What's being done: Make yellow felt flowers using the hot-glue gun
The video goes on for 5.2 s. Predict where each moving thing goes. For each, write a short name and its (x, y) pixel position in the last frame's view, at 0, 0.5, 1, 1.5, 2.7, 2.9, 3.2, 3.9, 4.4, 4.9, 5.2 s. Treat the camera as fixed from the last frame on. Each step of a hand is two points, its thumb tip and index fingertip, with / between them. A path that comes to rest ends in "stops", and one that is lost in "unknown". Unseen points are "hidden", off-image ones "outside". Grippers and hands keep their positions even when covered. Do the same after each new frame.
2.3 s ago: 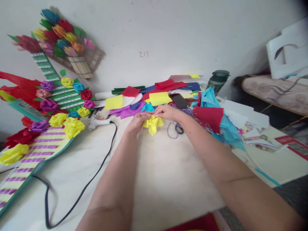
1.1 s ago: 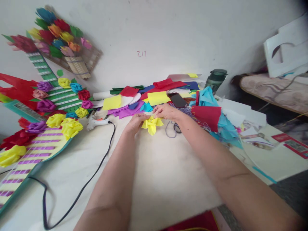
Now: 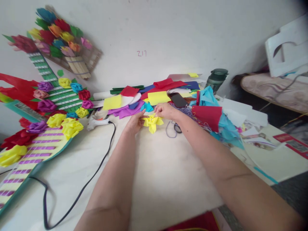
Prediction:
left hand: (147, 108)/(145, 114) (146, 110)/(146, 112) (148, 111)/(147, 112) (147, 110)/(147, 114) (146, 107)/(148, 115) (148, 109)/(147, 115) (149, 113)/(149, 113) (152, 116)/(150, 117) (155, 115)/(150, 119) (155, 116)/(150, 119) (153, 117)/(150, 119)

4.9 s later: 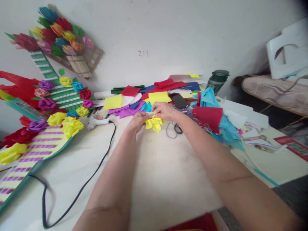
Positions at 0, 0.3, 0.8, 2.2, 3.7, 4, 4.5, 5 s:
yellow felt flower: (154, 124) (153, 124) (149, 124) (138, 148) (139, 143) (139, 144) (138, 143) (136, 144)
thin wooden stick: (151, 114) (150, 113) (146, 116) (136, 138) (140, 133) (139, 134) (137, 134) (135, 133)
left hand: (155, 116)/(151, 119) (154, 117)/(151, 119) (147, 114)/(149, 115) (137, 138)/(133, 140) (137, 136)/(133, 139) (138, 139)/(133, 140) (136, 139)/(133, 140) (132, 135)/(132, 135)
right hand: (156, 115)/(155, 117) (156, 116)/(153, 116) (152, 116)/(152, 120) (140, 139)/(140, 142) (143, 135)/(141, 134) (142, 136)/(139, 134) (141, 137)/(137, 135) (141, 137)/(137, 136)

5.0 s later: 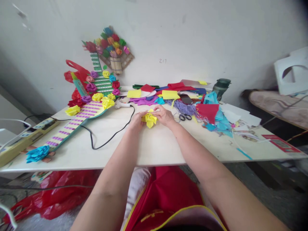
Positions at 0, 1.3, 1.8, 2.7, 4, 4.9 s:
yellow felt flower: (150, 119) (149, 118) (148, 117) (125, 103) (106, 103) (142, 115)
white hot-glue gun: (122, 105) (122, 105) (122, 105) hidden (125, 97) (159, 104)
thin wooden stick: (150, 112) (151, 113) (151, 111) hidden (164, 116) hidden
left hand: (148, 111)/(148, 112) (148, 114)/(149, 111) (146, 111)/(145, 111) (120, 101)/(119, 101) (100, 101)/(99, 103) (140, 110)/(138, 110)
right hand: (154, 115)/(150, 115) (155, 114)/(152, 113) (155, 114)/(152, 113) (160, 114)/(159, 115) (129, 102)/(130, 99) (152, 107)/(157, 110)

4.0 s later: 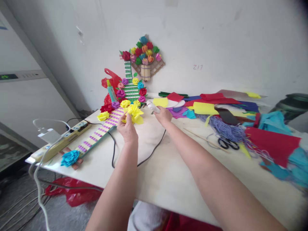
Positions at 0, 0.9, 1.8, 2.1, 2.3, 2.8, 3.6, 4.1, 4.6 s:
yellow felt flower: (134, 114) (170, 131) (172, 128) (175, 129) (174, 127) (172, 129) stops
white hot-glue gun: (153, 107) (214, 139) (204, 126) (208, 128) (211, 130) (205, 140) (194, 136) (192, 134) (192, 134)
left hand: (129, 112)/(127, 113) (169, 125)/(166, 124) (169, 123)/(167, 122) (175, 123)/(171, 122) (174, 123)/(170, 121) stops
right hand: (155, 112)/(156, 108) (188, 128)/(191, 130) (190, 123)/(194, 121) unknown

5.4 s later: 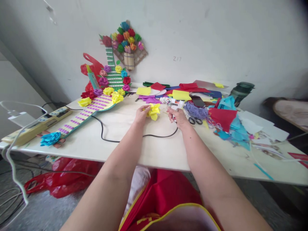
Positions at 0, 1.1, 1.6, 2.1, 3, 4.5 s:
yellow felt flower: (154, 112) (158, 112) (159, 112) stops
white hot-glue gun: (171, 107) (180, 106) (180, 106) (180, 106) (181, 106) (181, 103)
left hand: (152, 107)/(151, 106) (156, 108)/(154, 107) (157, 113)/(156, 108) (158, 113)/(156, 109) (158, 114)/(156, 109) (160, 114)/(157, 106)
right hand: (166, 107)/(168, 112) (171, 104)/(175, 107) (171, 106)/(173, 107) (171, 106)/(173, 107) stops

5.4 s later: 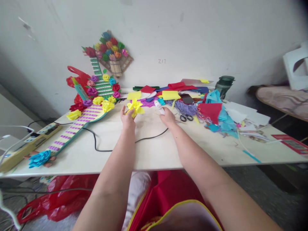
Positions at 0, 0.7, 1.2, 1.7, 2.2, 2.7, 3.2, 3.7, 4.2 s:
yellow felt flower: (135, 107) (144, 107) (149, 108) (154, 111) (153, 115) (153, 115) (150, 113) stops
white hot-glue gun: (159, 107) (156, 115) hidden hidden hidden hidden hidden hidden hidden
left hand: (134, 108)/(125, 104) (143, 109)/(133, 102) (148, 112)/(138, 102) (151, 112)/(145, 103) (152, 116)/(151, 106) (153, 118)/(153, 108) (148, 114)/(145, 103) (147, 113)/(141, 102) (148, 114)/(146, 105)
right hand: (160, 114)/(159, 109) (156, 116)/(154, 113) (154, 107)/(155, 112) (152, 112)/(153, 112) (153, 115)/(155, 116) (153, 116)/(155, 116) (156, 109)/(157, 110) (153, 116)/(150, 113) (152, 117)/(149, 114)

